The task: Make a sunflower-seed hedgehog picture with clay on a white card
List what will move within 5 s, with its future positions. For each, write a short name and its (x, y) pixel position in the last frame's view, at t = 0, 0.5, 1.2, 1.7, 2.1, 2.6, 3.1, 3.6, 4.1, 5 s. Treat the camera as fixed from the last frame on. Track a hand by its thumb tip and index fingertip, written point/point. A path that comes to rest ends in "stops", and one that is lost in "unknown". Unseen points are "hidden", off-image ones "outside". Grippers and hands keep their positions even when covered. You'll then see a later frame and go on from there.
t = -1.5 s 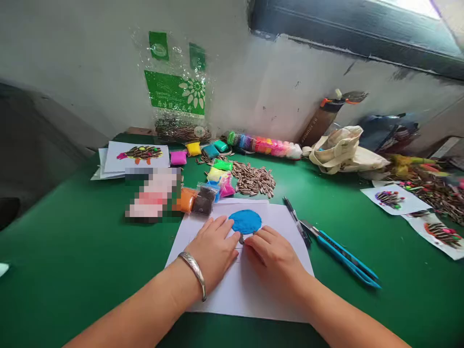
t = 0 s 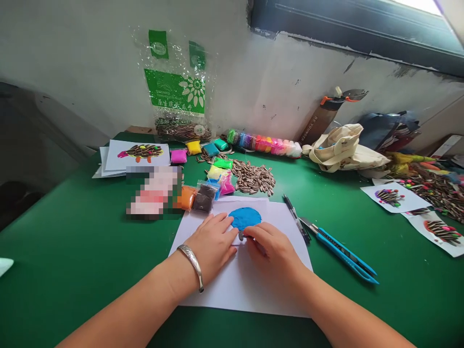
right hand: (254, 238)/(244, 240) (245, 235)/(241, 241) (245, 231)/(240, 236) (245, 232)/(241, 235) (246, 234)/(241, 237) (246, 235)/(243, 239) (246, 235)/(242, 239) (249, 234)/(245, 240) (249, 235)/(245, 240) (251, 229)/(247, 234)

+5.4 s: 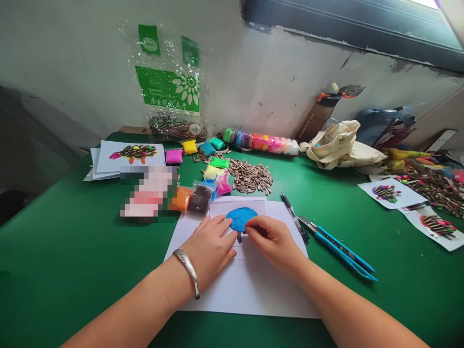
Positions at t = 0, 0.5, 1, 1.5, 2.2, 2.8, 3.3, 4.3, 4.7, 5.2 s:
right hand: (249, 229)/(244, 233) (248, 231)/(243, 235) (248, 232)/(243, 235) (250, 237)/(241, 236) (250, 241)/(241, 244) (252, 240)/(243, 244) (252, 242)/(244, 246) (245, 233)/(242, 241) (245, 231)/(240, 237) (244, 231)/(239, 236)

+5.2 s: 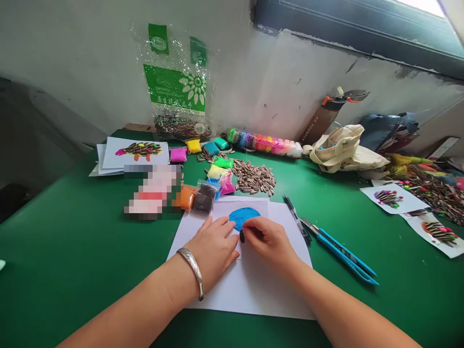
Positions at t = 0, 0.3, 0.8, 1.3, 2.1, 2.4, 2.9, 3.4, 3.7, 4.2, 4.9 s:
left hand: (235, 250)/(235, 246) (235, 249)/(236, 245) (234, 251)/(237, 244) (234, 251)/(241, 240) (232, 251)/(241, 241) (232, 236)/(235, 234) (222, 217)/(225, 216) (232, 226)/(236, 219) (231, 226)/(235, 220) (230, 230)/(234, 227) (227, 217)/(230, 210)
right hand: (248, 231)/(242, 235) (247, 231)/(242, 236) (251, 230)/(246, 234) (251, 238)/(247, 241) (252, 238)/(247, 242) (257, 226)/(253, 230) (267, 215)/(261, 217) (270, 216)/(261, 216) (270, 216)/(261, 217) (269, 215)/(261, 217) (269, 211)/(263, 212)

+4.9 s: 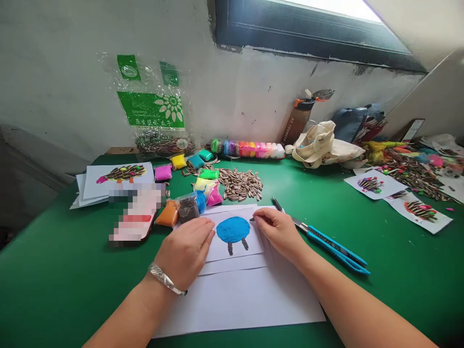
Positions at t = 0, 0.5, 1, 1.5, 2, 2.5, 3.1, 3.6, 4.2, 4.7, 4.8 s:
left hand: (213, 232)/(217, 224) (221, 242)/(232, 238) (223, 248)/(234, 246) (225, 248)/(232, 250) (226, 251)/(233, 252) (227, 252)/(232, 252) (227, 253)/(232, 255) (227, 254)/(232, 253) (231, 248)/(237, 246) (223, 248)/(235, 245) (229, 257)/(236, 253)
right hand: (258, 218)/(252, 219) (258, 223)/(251, 221) (258, 225)/(253, 226) (241, 246)/(238, 256) (236, 250)/(236, 261) (238, 250)/(240, 262) (235, 251)/(235, 259) (244, 241)/(242, 247) (244, 241)/(244, 248) (248, 238)/(248, 245) (248, 237)/(248, 244)

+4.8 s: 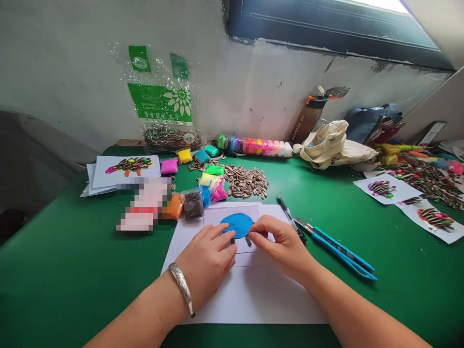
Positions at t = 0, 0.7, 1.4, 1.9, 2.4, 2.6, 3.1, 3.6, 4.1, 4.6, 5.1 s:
thin dark clay strip: (256, 225) (256, 225) (256, 225) (256, 225) (256, 225) (257, 225) (259, 235) stops
left hand: (231, 252)/(238, 249) (233, 259)/(236, 253) (231, 256)/(237, 253) (239, 247)/(244, 244) (231, 239)/(237, 246) (229, 237)/(237, 241) (231, 235)/(234, 242) (234, 229)/(225, 245) (237, 232)/(232, 260) (229, 230)/(229, 248) (227, 229)/(229, 244)
right hand: (252, 234)/(251, 241) (252, 234)/(253, 242) (253, 229)/(252, 233) (241, 242)/(239, 247) (260, 223)/(253, 223) (261, 227)/(252, 223) (268, 232)/(263, 238) (258, 230)/(254, 226) (232, 247)/(228, 247) (256, 220)/(256, 225) (258, 223)/(251, 227)

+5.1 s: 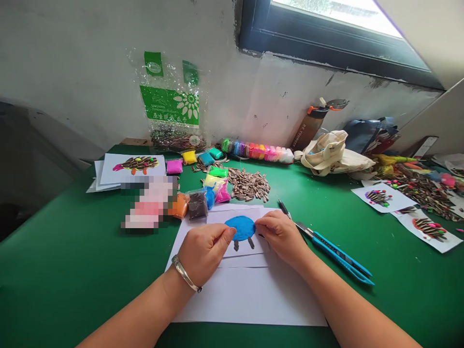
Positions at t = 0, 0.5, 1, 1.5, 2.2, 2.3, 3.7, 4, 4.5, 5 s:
left hand: (233, 229)/(233, 244) (233, 230)/(234, 242) (231, 230)/(233, 242) (232, 231)/(232, 244) (233, 230)/(232, 243) (232, 230)/(231, 244) (230, 240)/(233, 239) stops
right hand: (261, 225)/(253, 229) (260, 226)/(254, 231) (269, 230)/(256, 229) (267, 233)/(255, 233) (266, 234)/(255, 237) (265, 234)/(254, 237) (263, 230)/(254, 230) (263, 231)/(253, 233) (261, 229)/(257, 235) (259, 227)/(258, 233)

